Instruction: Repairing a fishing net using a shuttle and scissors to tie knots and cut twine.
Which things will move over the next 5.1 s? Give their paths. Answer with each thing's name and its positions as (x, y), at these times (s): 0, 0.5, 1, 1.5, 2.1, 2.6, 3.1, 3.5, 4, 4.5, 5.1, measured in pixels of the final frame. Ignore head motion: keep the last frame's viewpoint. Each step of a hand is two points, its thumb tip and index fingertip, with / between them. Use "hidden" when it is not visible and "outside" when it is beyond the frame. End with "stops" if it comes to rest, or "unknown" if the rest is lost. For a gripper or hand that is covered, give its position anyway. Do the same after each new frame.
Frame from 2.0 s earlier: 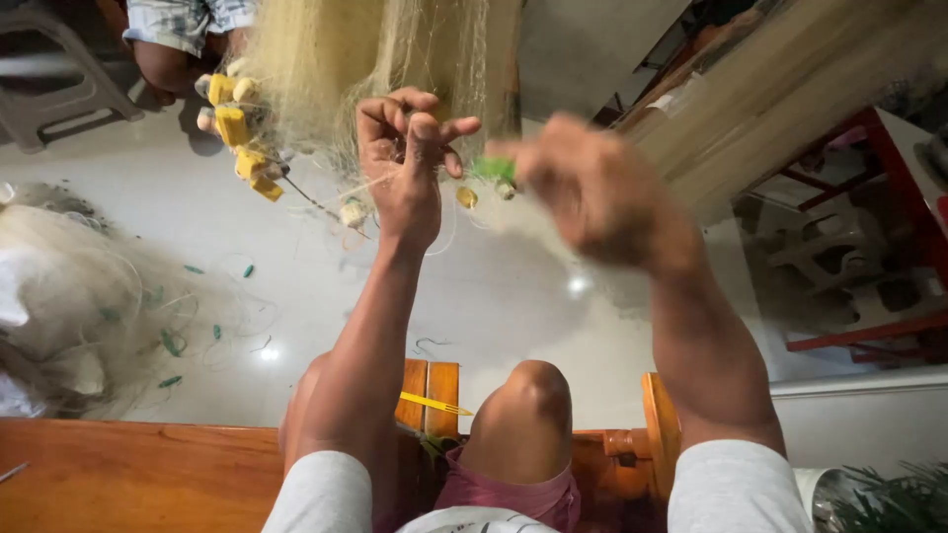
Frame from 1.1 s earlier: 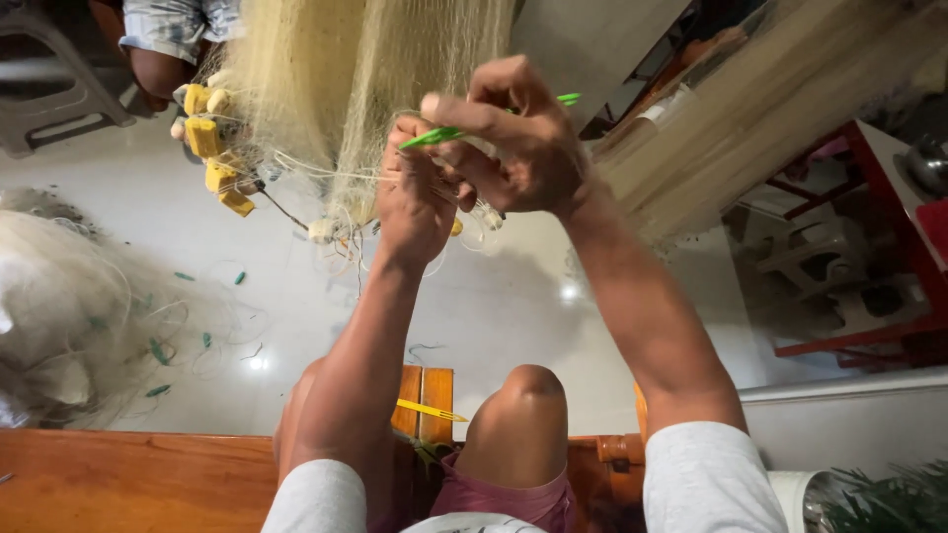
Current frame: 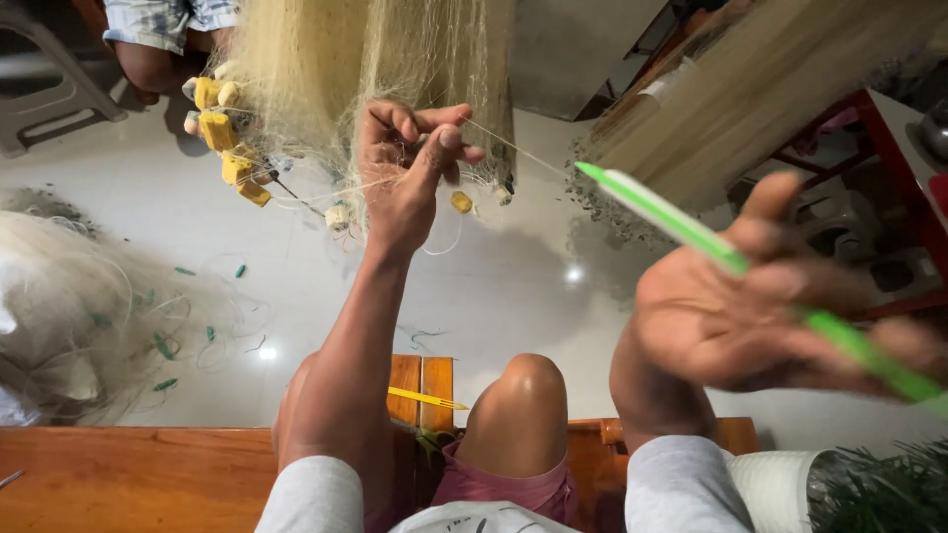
green netting shuttle: (748, 274) (737, 152) (567, 17) (465, 63) (456, 3) (733, 67) (507, 94) (470, 85) (445, 69) (578, 183) (525, 235)
pale fishing net with yellow floats: (367, 92) (353, 78) (348, 85) (336, 83) (341, 78) (337, 75) (323, 74) (313, 72) (322, 74) (325, 77) (340, 84)
left hand: (447, 130)/(412, 136) (369, 68)/(334, 78) (401, 93)/(364, 105) (404, 94)/(363, 104) (400, 86)/(367, 94) (391, 75)/(350, 82) (453, 97)/(359, 94) (393, 68)/(355, 87) (421, 83)/(385, 104) (380, 75)/(368, 95) (393, 81)/(367, 102)
right hand: (811, 359)/(910, 347) (725, 174)/(710, 135) (576, 32)/(551, 14) (465, 63)/(471, 78) (458, 33)/outside (801, 76)/(816, 36) (513, 105)/(502, 79) (453, 82)/(448, 70) (452, 78)/(440, 51) (593, 189)/(583, 166) (537, 241)/(519, 220)

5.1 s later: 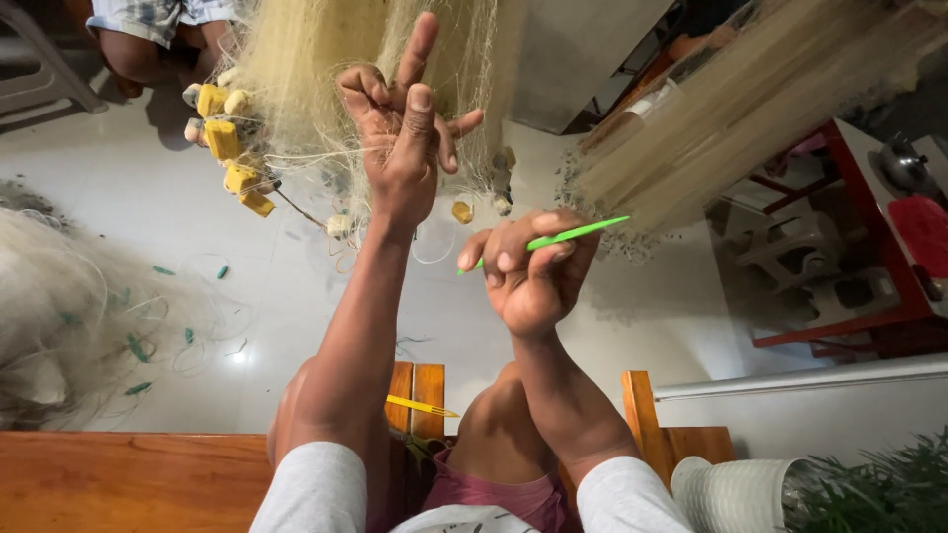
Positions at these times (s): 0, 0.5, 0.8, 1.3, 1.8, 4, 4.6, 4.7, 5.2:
green netting shuttle: (545, 241) (566, 248) (673, 211) (644, 185) (573, 231) (558, 4) (615, 192) (636, 174) (654, 120)
pale fishing net with yellow floats: (367, 89) (364, 92) (362, 91) (350, 81) (357, 74) (353, 84) (380, 94) (380, 94) (375, 88)
left hand: (420, 88)/(391, 107) (417, 91)/(378, 109) (424, 92)/(376, 107) (399, 61)/(358, 79) (407, 55)/(361, 61) (433, 70)/(395, 79) (447, 89)/(409, 96) (431, 83)/(399, 101) (375, 88)/(383, 87)
right hand: (556, 248)/(539, 227) (576, 258)/(557, 234) (677, 216)/(677, 196) (639, 202)/(626, 170) (575, 243)/(555, 229) outside (604, 207)/(594, 202) (634, 192)/(619, 176) (658, 147)/(640, 117)

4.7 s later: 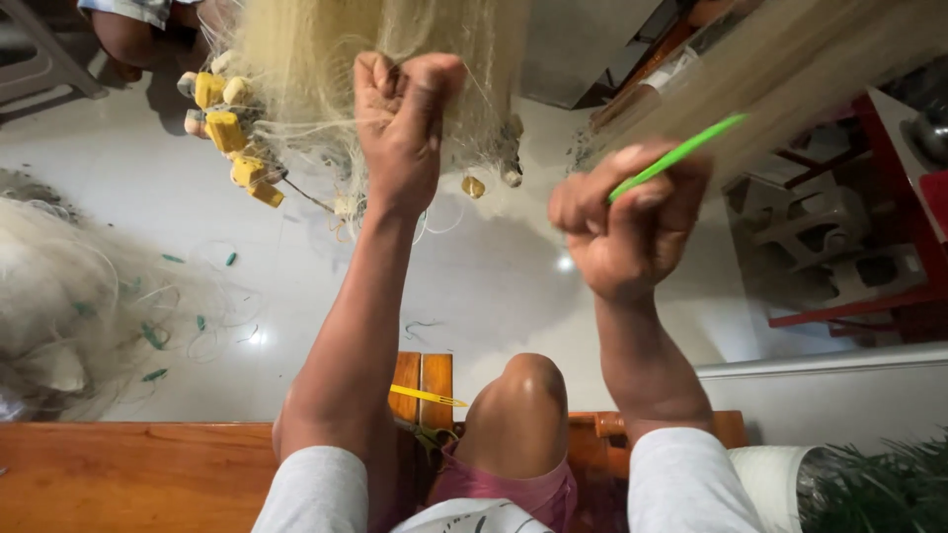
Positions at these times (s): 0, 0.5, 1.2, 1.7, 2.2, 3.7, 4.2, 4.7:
green netting shuttle: (652, 172) (675, 118) (613, 17) (486, 94) (632, 69) (435, 88) hidden hidden
pale fishing net with yellow floats: (367, 81) (360, 76) (333, 67) (326, 71) (333, 76) (341, 92) (338, 92) (337, 84)
left hand: (423, 69)/(389, 88) (360, 76)/(369, 74) (384, 95)/(392, 93) (410, 102)/(403, 108) (423, 104)/(420, 123) (434, 106)/(409, 125) (461, 114)/(412, 126) (470, 111)/(424, 117)
right hand: (649, 193)/(632, 174) (680, 153)/(658, 113) (528, 52)/(535, 39) (467, 118)/(450, 73) (611, 85)/(579, 59) (429, 103)/(417, 86) unknown

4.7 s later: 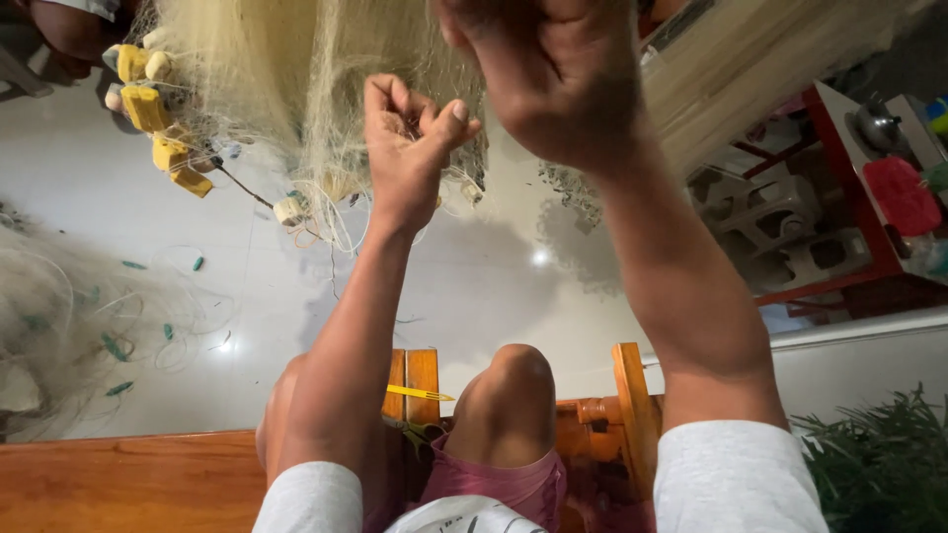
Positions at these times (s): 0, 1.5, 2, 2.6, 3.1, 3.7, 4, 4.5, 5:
green netting shuttle: hidden (541, 35) (454, 78) (671, 136) (687, 100) (559, 116) (514, 69) (462, 73) (698, 149)
pale fishing net with yellow floats: (318, 77) (329, 82) (320, 82) (321, 77) (339, 86) (339, 87) (335, 81) (326, 75) (335, 80)
left hand: (456, 105)/(409, 111) (404, 79)/(409, 95) (430, 83)/(425, 119) (438, 78)/(433, 97) (438, 79)/(422, 100) (419, 79)/(427, 98) (398, 75)/(405, 92) (425, 77)/(428, 94) (441, 88)/(446, 110)
right hand: outside/(468, 52) (505, 51)/(488, 43) (439, 101)/(428, 38) (652, 159)/(627, 128) (689, 114)/(720, 84) (559, 116)/(546, 94) (511, 73)/(483, 57) (476, 72)/(473, 13) (684, 172)/(677, 130)

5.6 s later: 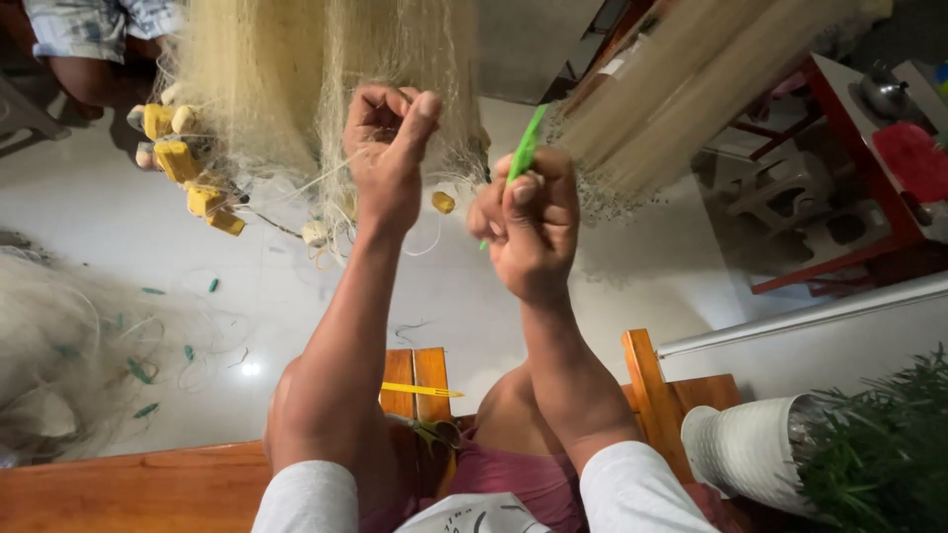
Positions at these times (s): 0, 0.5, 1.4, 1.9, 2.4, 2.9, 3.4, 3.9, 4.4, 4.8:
green netting shuttle: (517, 170) (420, 143) (367, 144) (337, 136) (310, 128) (363, 145) (372, 143) (403, 143) (417, 130) (406, 158)
scissors with yellow-green handles: (430, 431) (430, 431) (430, 431) (430, 429) (453, 383) (483, 125) (508, 84) (470, 84) (421, 137) (502, 108)
pale fishing net with yellow floats: (326, 96) (336, 100) (340, 83) (342, 74) (324, 79) (309, 80) (304, 92) (318, 97) (314, 97) (298, 106)
left hand: (429, 102)/(405, 116) (421, 120)/(427, 104) (308, 75)/(331, 79) (266, 62)/(297, 68) (237, 47)/(264, 55) (310, 76)/(333, 76) (324, 75)/(342, 72) (390, 90)/(401, 88) (440, 116)/(414, 87) (349, 94)/(387, 98)
right hand: (512, 190)/(502, 178) (440, 169)/(426, 148) (442, 426)/(436, 428) (451, 444)/(429, 421) (468, 361)/(451, 401) (492, 138)/(506, 98) (490, 117)/(519, 66) (447, 124)/(476, 71) (423, 165)/(448, 107) (505, 124)/(529, 58)

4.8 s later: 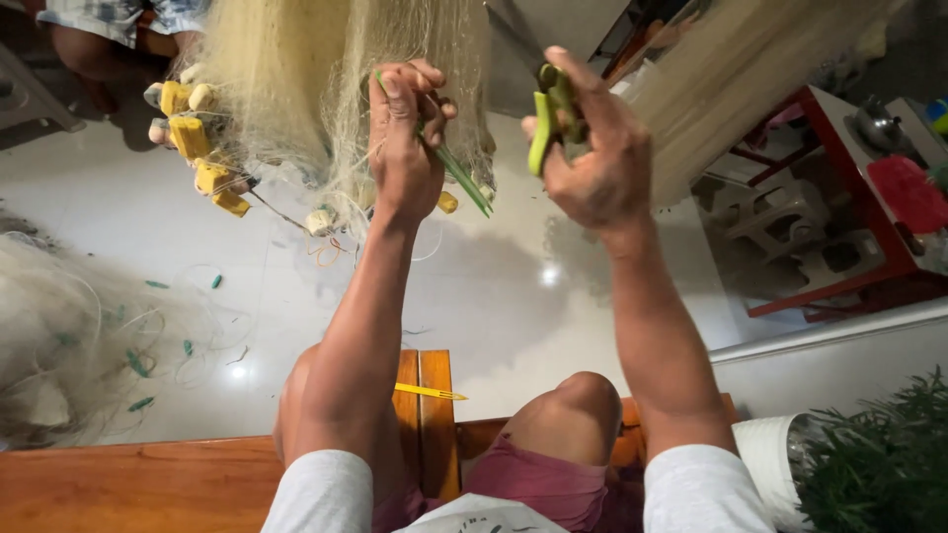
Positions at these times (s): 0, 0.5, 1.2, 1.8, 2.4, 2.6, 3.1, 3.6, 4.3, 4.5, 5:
green netting shuttle: (437, 147) (432, 145) (435, 146) (438, 147) (498, 166) (537, 164) (573, 154) (612, 135) (536, 193) (603, 188) (659, 241)
scissors with yellow-green handles: (545, 92) (527, 112) (524, 110) (531, 110) (428, 412) (424, 442) (452, 454) stops
pale fishing net with yellow floats: (341, 92) (342, 92) (349, 96) (351, 97) (364, 99) (381, 107) (410, 105) (417, 114) (402, 119) (405, 110) (383, 112)
left hand: (390, 82)/(423, 89) (372, 93)/(424, 93) (388, 109)/(430, 91) (403, 93)/(428, 92) (488, 105)/(480, 68) (529, 104)/(515, 68) (577, 95)/(568, 53) (598, 102)/(575, 42) (479, 165)/(492, 124) (513, 221)/(516, 176) (385, 269)/(391, 235)
right hand: (532, 120)/(561, 57) (568, 150)/(549, 78) (559, 138)/(552, 78) (556, 134)/(562, 82) (431, 425)/(436, 410) (435, 452)/(428, 436) (536, 308)/(535, 286) (641, 169)/(634, 143) (548, 203)/(479, 218) (624, 162)/(563, 142) (639, 215)/(625, 201)

